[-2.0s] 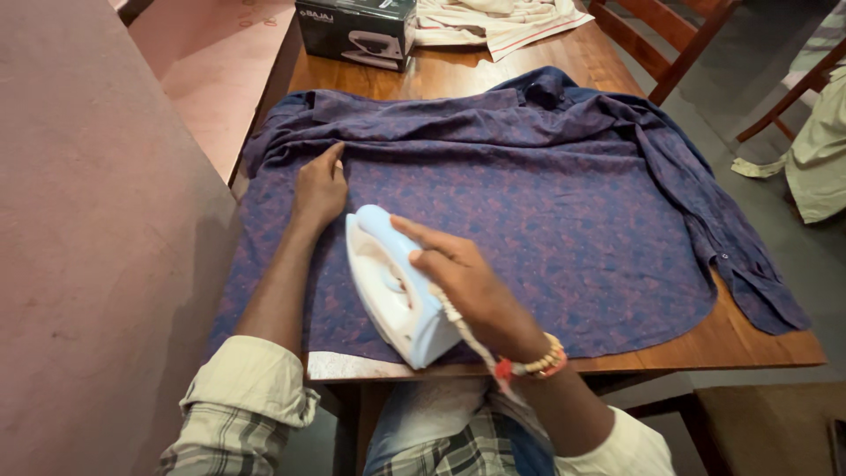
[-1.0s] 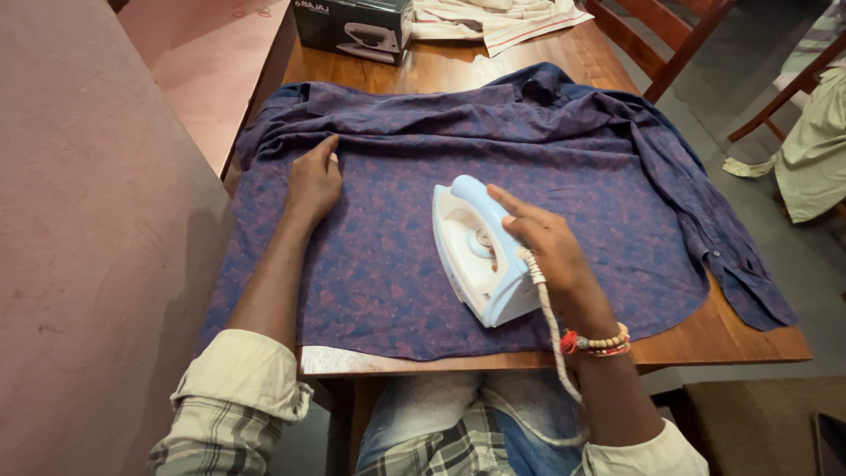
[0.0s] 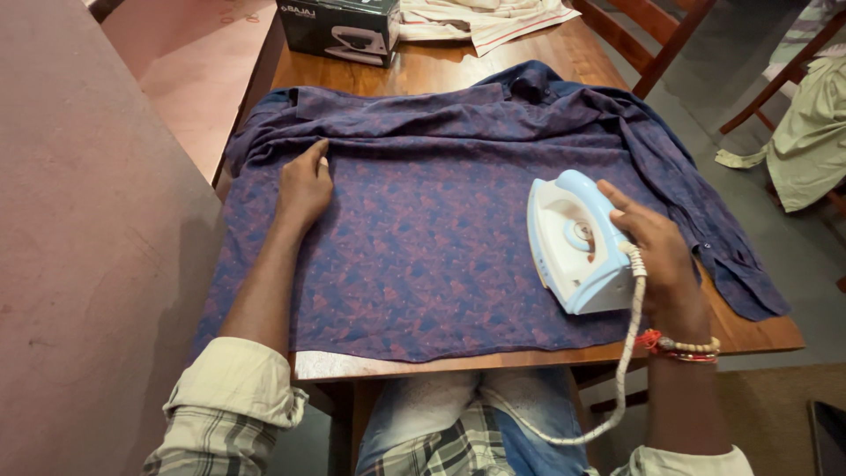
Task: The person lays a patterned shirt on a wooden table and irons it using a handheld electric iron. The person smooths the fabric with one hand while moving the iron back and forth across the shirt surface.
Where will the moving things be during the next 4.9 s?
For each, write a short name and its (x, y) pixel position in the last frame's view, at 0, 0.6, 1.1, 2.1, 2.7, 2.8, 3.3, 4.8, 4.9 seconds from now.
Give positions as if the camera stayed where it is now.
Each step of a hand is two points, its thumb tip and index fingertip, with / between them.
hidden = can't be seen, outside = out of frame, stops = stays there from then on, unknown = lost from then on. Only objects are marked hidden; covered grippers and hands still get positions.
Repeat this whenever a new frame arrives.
white and light blue electric iron: (579, 243) (636, 238) (673, 255) (390, 290) (504, 270) (539, 266) (660, 283) (394, 240) (388, 233)
purple patterned shirt: (476, 221) (476, 221) (473, 223) (467, 228) (471, 235) (473, 236) (477, 233) (486, 246) (488, 249)
left hand: (323, 156)/(325, 137) (325, 158)/(328, 139) (345, 173)/(340, 150) (348, 194)/(340, 200) (360, 209)/(334, 222) (362, 214)/(335, 221) (455, 290)/(451, 236) (326, 151)/(324, 150) (325, 152)/(324, 151)
right hand: (619, 214)/(601, 191) (684, 208)/(666, 186) (726, 226)/(713, 201) (400, 262)/(382, 227) (537, 246)/(525, 217) (575, 235)/(565, 208) (711, 258)/(705, 233) (392, 205)/(378, 174) (386, 202)/(373, 172)

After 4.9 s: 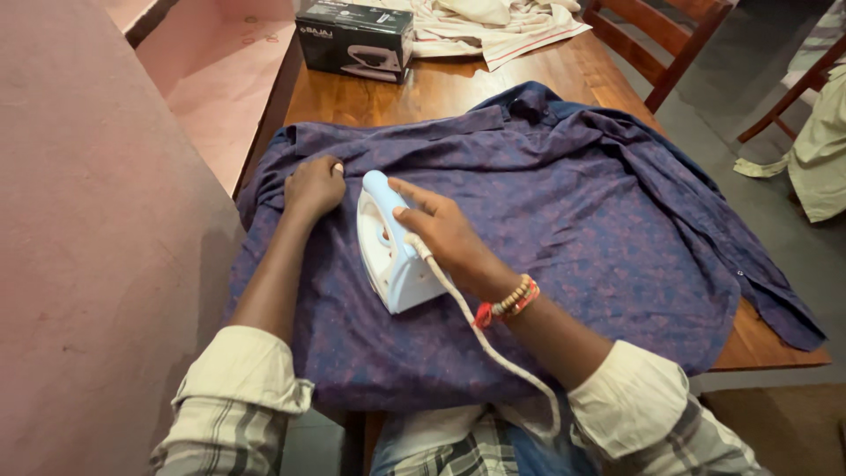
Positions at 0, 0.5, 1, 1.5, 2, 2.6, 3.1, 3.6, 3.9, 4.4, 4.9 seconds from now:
white and light blue electric iron: (397, 245) (389, 227) (398, 219) (446, 212) (496, 198) (596, 189) (596, 185) (487, 190) (410, 249) (376, 265) (415, 247)
left hand: (338, 166)/(337, 166) (347, 172)/(339, 158) (356, 185)/(351, 172) (358, 183)/(347, 159) (357, 183)/(346, 160) (356, 183)/(345, 161) (347, 185)/(338, 180) (340, 181)/(328, 162) stops
right hand: (395, 215)/(383, 185) (392, 199)/(383, 170) (404, 187)/(395, 162) (458, 181)/(440, 163) (518, 168)/(498, 158) (627, 159)/(614, 150) (631, 149)/(622, 145) (536, 163)/(507, 144) (429, 216)/(406, 199) (385, 237)/(375, 211) (427, 218)/(420, 199)

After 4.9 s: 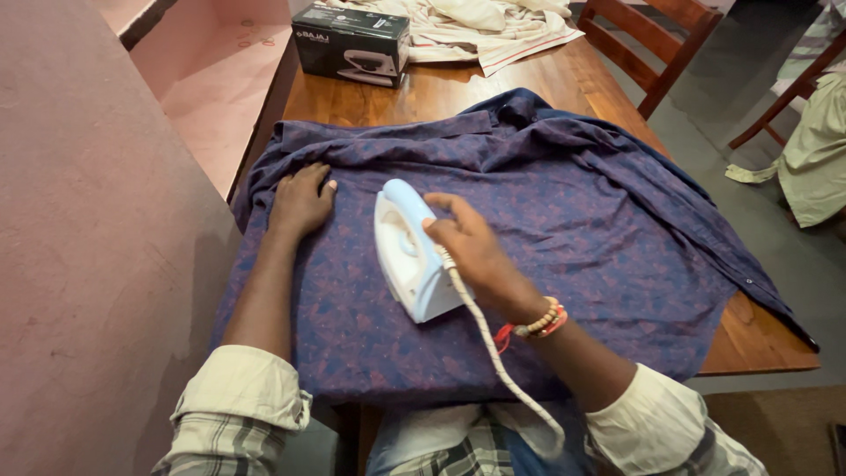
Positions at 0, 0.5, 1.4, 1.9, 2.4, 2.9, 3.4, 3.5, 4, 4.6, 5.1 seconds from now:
white and light blue electric iron: (415, 254) (509, 222) (587, 186) (566, 194) (392, 291) (345, 295) (370, 266) (378, 259) (415, 245) (502, 225) (587, 222)
left hand: (333, 184)/(326, 166) (332, 183)/(324, 166) (335, 185)/(328, 168) (339, 184)/(336, 169) (341, 179)/(320, 170) (342, 165)/(320, 175) (327, 174)/(319, 176) (327, 181)/(321, 176) (337, 185)/(323, 165) stops
right hand: (428, 225)/(421, 205) (530, 197)/(523, 181) (617, 157)/(613, 149) (600, 165)/(591, 152) (421, 261)/(404, 234) (342, 285)/(326, 258) (382, 243)/(365, 217) (387, 235)/(372, 210) (426, 222)/(415, 195) (527, 202)/(518, 177) (620, 197)/(615, 175)

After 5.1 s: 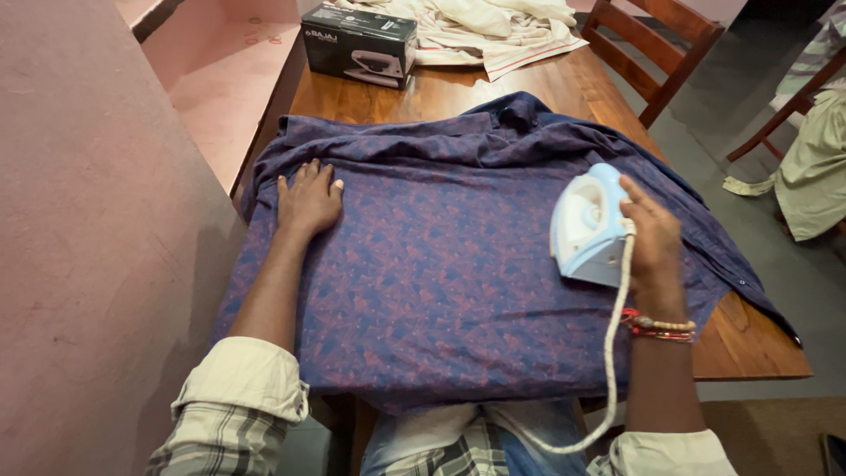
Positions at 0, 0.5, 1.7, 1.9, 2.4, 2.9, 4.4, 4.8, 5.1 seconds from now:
white and light blue electric iron: (591, 226) (632, 258) (356, 271) (384, 251) (459, 248) (542, 244) (376, 318) (375, 271) (417, 265)
left hand: (338, 184)/(327, 165) (337, 183)/(327, 163) (318, 154)/(320, 158) (333, 169)/(327, 165) (338, 179)/(324, 161) (337, 181)/(324, 163) (332, 171)/(320, 158) (333, 172)/(319, 157) (326, 171)/(312, 156)
right hand: (624, 203)/(620, 180) (674, 236)/(679, 210) (363, 250)/(358, 215) (393, 227)/(387, 195) (482, 228)/(478, 200) (572, 223)/(571, 198) (397, 290)/(381, 259) (385, 249)/(376, 219) (440, 246)/(435, 216)

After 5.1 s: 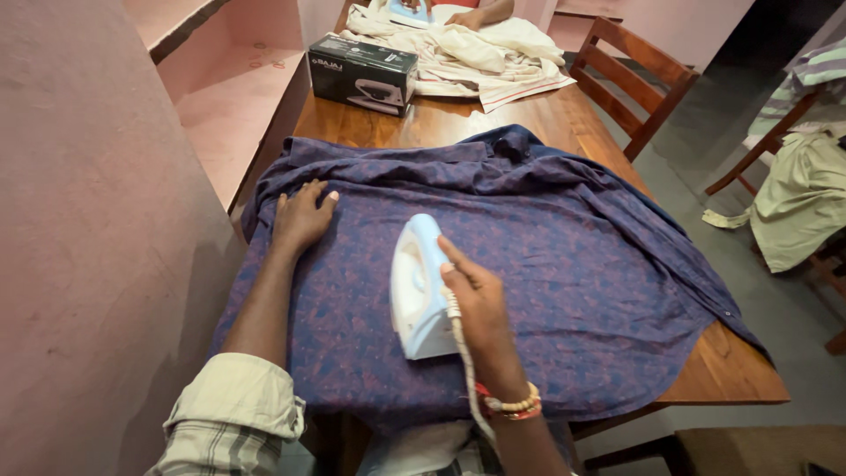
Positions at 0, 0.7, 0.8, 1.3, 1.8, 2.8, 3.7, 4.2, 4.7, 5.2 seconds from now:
white and light blue electric iron: (423, 288) (550, 284) (567, 284) (622, 270) (654, 281) (348, 320) (456, 264) (525, 286) (583, 290) (640, 290)
left hand: (335, 196)/(323, 181) (341, 198)/(329, 183) (341, 199)/(329, 184) (342, 202)/(331, 186) (343, 204)/(332, 187) (315, 170)/(330, 181) (329, 178)/(324, 182) stops
right hand: (445, 270)/(441, 242) (580, 264)/(579, 240) (600, 262)/(600, 240) (661, 249)/(659, 227) (696, 260)/(695, 238) (361, 298)/(351, 266) (478, 240)/(473, 216) (558, 266)/(554, 243) (622, 271)/(620, 249) (684, 271)/(684, 250)

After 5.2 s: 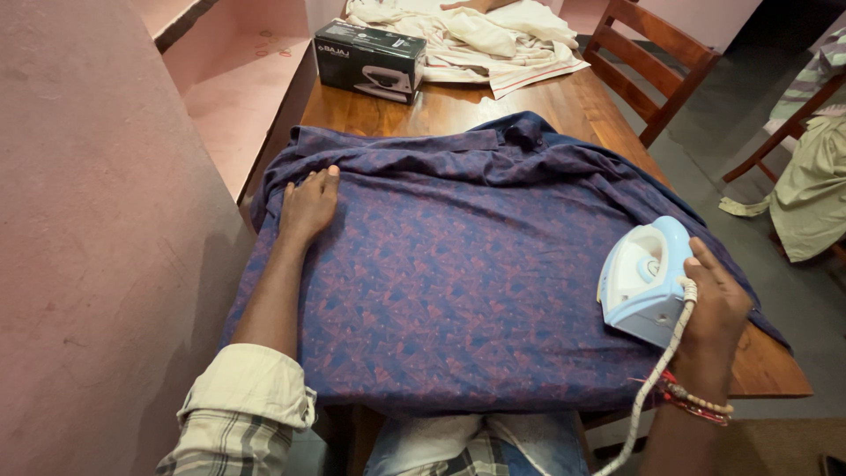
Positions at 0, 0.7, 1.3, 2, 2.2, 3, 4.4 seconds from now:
white and light blue electric iron: (646, 282) (412, 315) (405, 273) (508, 257) (531, 266) (641, 287) (370, 309)
right hand: (691, 263)/(692, 242) (446, 290)/(430, 265) (425, 251)/(418, 223) (536, 238)/(531, 214) (563, 248)/(558, 224) (687, 271)/(690, 249) (386, 293)/(376, 260)

